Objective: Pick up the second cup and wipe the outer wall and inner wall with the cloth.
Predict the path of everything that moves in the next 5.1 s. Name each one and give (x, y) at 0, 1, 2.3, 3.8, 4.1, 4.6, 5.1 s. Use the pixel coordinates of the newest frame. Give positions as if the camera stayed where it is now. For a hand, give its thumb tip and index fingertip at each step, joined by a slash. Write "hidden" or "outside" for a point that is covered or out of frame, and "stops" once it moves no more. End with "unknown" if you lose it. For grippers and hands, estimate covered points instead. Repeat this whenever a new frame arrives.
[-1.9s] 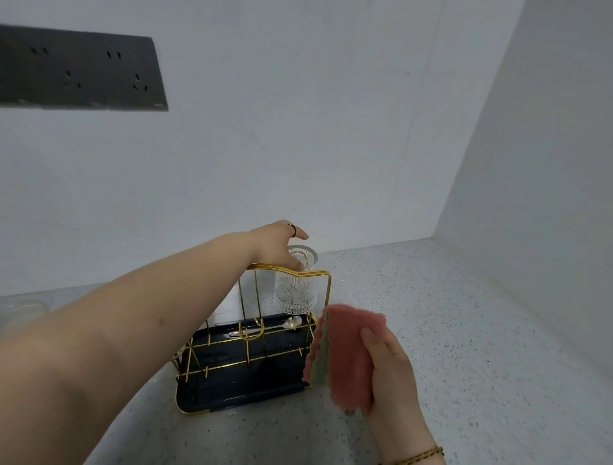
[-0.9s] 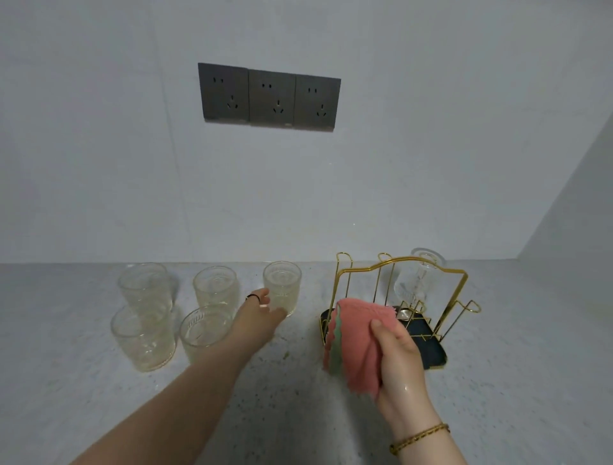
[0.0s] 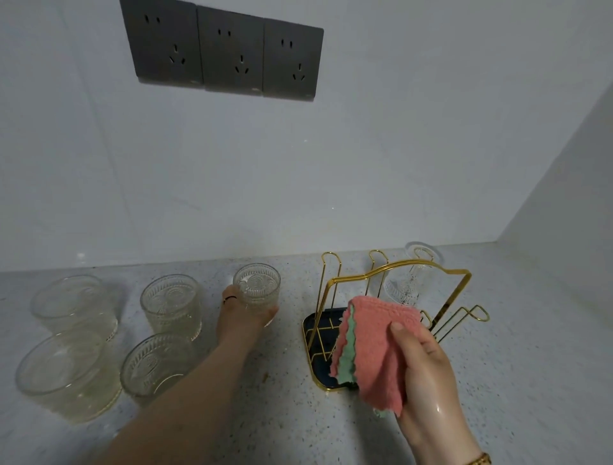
pink and green cloth: (373, 351) outside (183, 464) (266, 351) (236, 387) (264, 350) (139, 434)
embossed clear glass cup: (257, 291) hidden hidden hidden outside (183, 406) outside
left hand: (277, 303)/(239, 287) (110, 458)/(215, 438) outside/(190, 407) (156, 383)/(239, 310) (174, 384)/(222, 322) (184, 319)/(186, 271) (159, 324)/(242, 320)
right hand: (387, 321)/(378, 316) outside/(78, 430) outside/(197, 300) (265, 314)/(210, 267) (171, 399)/(231, 260) (224, 370)/(261, 248) outside/(148, 306)

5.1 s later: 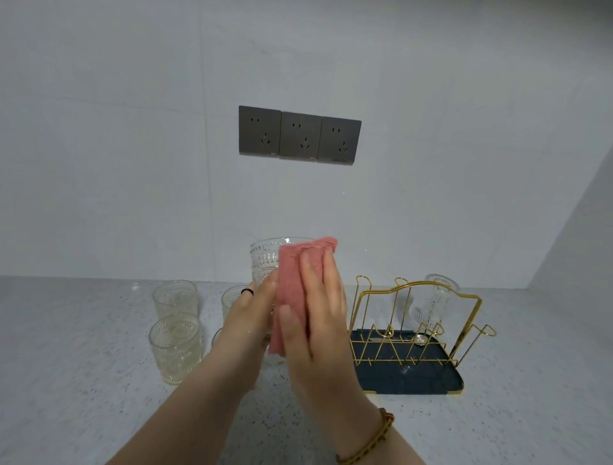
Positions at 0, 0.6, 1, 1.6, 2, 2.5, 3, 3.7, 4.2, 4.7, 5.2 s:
pink and green cloth: (295, 283) (330, 285) (332, 285) (301, 290) (302, 290) (333, 290) (331, 296) (331, 296) (330, 290) (320, 289) (298, 285)
embossed clear glass cup: (280, 290) (292, 294) (302, 295) (281, 291) (282, 293) (302, 296) (294, 299) (291, 301) (299, 297) (283, 294) (276, 287)
left hand: (288, 263)/(311, 286) (297, 280)/(304, 278) (281, 274)/(278, 262) (284, 280)/(299, 292) (284, 287)/(295, 303) (289, 279)/(282, 272) (297, 276)/(314, 279) (289, 275)/(289, 276) (280, 271)/(296, 270) (286, 276)/(315, 283) (281, 269)/(290, 283)
right hand: (284, 303)/(296, 244) (322, 269)/(318, 237) (310, 284)/(336, 244) (284, 304)/(310, 250) (277, 307)/(316, 249) (316, 285)/(330, 250) (327, 279)/(314, 248) (323, 278)/(307, 251) (318, 291)/(336, 241) (308, 284)/(310, 244) (275, 305)/(310, 246)

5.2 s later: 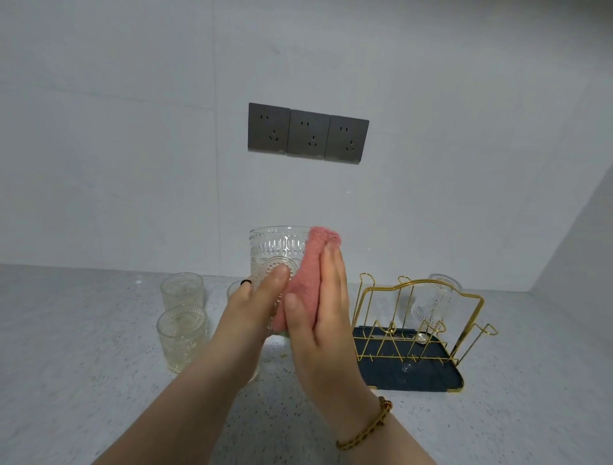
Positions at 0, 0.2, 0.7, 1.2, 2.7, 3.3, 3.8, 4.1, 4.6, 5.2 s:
pink and green cloth: (307, 275) (326, 283) (307, 273) (283, 279) (287, 284) (323, 294) (311, 286) (328, 299) (333, 298) (334, 338)
embossed clear glass cup: (284, 278) (292, 287) (279, 285) (271, 285) (276, 291) (292, 296) (285, 301) (289, 299) (293, 312) (294, 358)
left hand: (291, 260)/(297, 275) (284, 263)/(284, 268) (308, 272)/(300, 280) (280, 273)/(314, 279) (285, 260)/(300, 292) (279, 270)/(294, 266) (302, 286)/(305, 309) (290, 282)/(319, 288) (301, 289)/(294, 290) (305, 340)/(319, 329)
right hand: (285, 294)/(319, 239) (315, 265)/(306, 239) (290, 293)/(311, 240) (276, 294)/(277, 242) (266, 306)/(283, 244) (318, 279)/(306, 246) (292, 305)/(315, 252) (326, 285)/(311, 251) (328, 283)/(316, 256) (307, 335)/(319, 341)

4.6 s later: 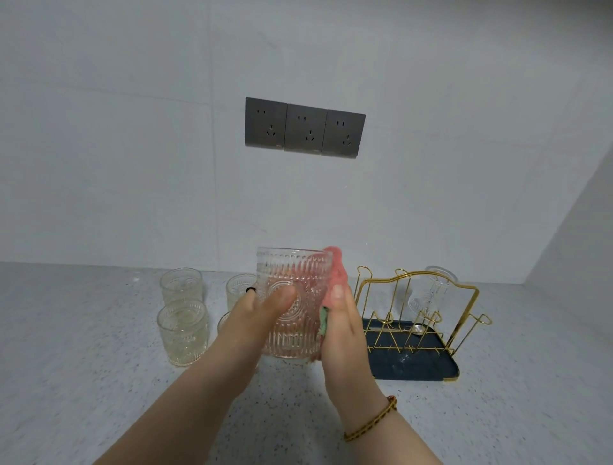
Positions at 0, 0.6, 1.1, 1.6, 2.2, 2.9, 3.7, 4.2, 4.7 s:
pink and green cloth: (330, 288) (332, 326) (313, 351) (302, 337) (290, 338) (266, 361) (289, 346) (281, 340) (275, 343)
embossed clear glass cup: (292, 302) (293, 346) (295, 344) (287, 328) (283, 326) (276, 340) (272, 334) (268, 333) (263, 333)
left hand: (299, 278)/(293, 282) (304, 327)/(317, 319) (301, 326)/(302, 321) (285, 314)/(291, 307) (277, 293)/(283, 303) (259, 297)/(284, 316) (249, 332)/(274, 314) (241, 347)/(263, 297) (254, 318)/(268, 307)
right hand: (326, 273)/(314, 248) (305, 323)/(317, 329) (296, 367)/(292, 359) (268, 371)/(277, 362) (272, 370)/(283, 371) (273, 376)/(285, 388) (278, 375)/(308, 370) (259, 360)/(264, 362) (259, 368)/(262, 370)

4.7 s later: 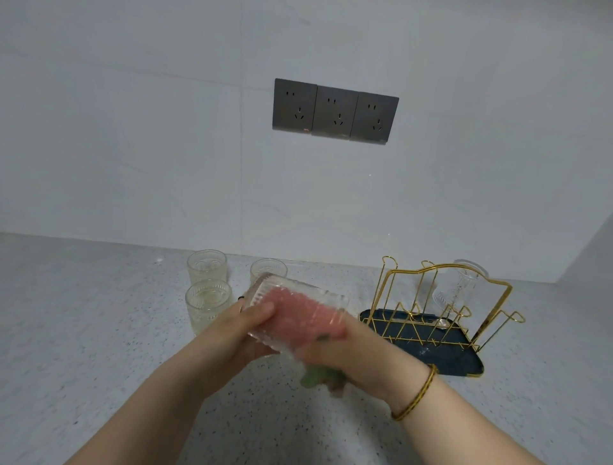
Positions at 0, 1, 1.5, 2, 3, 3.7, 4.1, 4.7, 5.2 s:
pink and green cloth: (306, 326) (292, 342) (301, 345) (334, 284) (316, 349) (331, 339) (341, 270) (323, 295) (325, 313)
embossed clear glass cup: (295, 315) (292, 322) (297, 325) (289, 329) (265, 269) (260, 286) (305, 318) (299, 324) (299, 339)
left hand: (288, 300)/(298, 291) (289, 297)/(300, 307) (296, 308)/(303, 304) (269, 373)/(306, 346) (307, 307)/(275, 261) (308, 319)/(248, 273) (319, 363)/(296, 290) (314, 374)/(295, 306) (320, 388)/(303, 300)
right hand: (290, 350)/(294, 352) (288, 365)/(300, 380) (315, 356)/(321, 367) (311, 314)/(310, 274) (336, 344)/(295, 298) (342, 349)/(309, 315) (324, 272)/(322, 273) (318, 288)/(301, 262) (302, 296)/(313, 300)

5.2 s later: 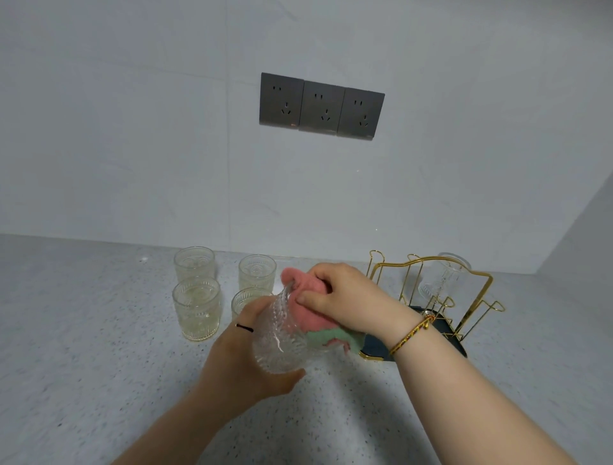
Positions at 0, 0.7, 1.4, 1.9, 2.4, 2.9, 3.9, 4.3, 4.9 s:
pink and green cloth: (313, 307) (321, 304) (317, 303) (316, 302) (318, 296) (320, 278) (333, 323) (352, 338) (442, 358)
embossed clear glass cup: (287, 332) (290, 314) (288, 333) (286, 330) (291, 326) (292, 329) (291, 285) (315, 300) (409, 322)
left hand: (309, 380)/(291, 294) (285, 324)/(282, 288) (257, 299)/(304, 321) (258, 293)/(298, 304) (294, 393)/(289, 305) (301, 379)/(284, 316) (317, 321)/(291, 283) (337, 342)/(310, 288) (427, 369)/(396, 301)
right hand: (291, 290)/(302, 294) (313, 285)/(315, 294) (306, 289)/(297, 279) (305, 287)/(296, 280) (308, 284)/(300, 278) (320, 264)/(320, 263) (342, 270)/(295, 279) (366, 285)/(322, 292) (435, 326)/(423, 318)

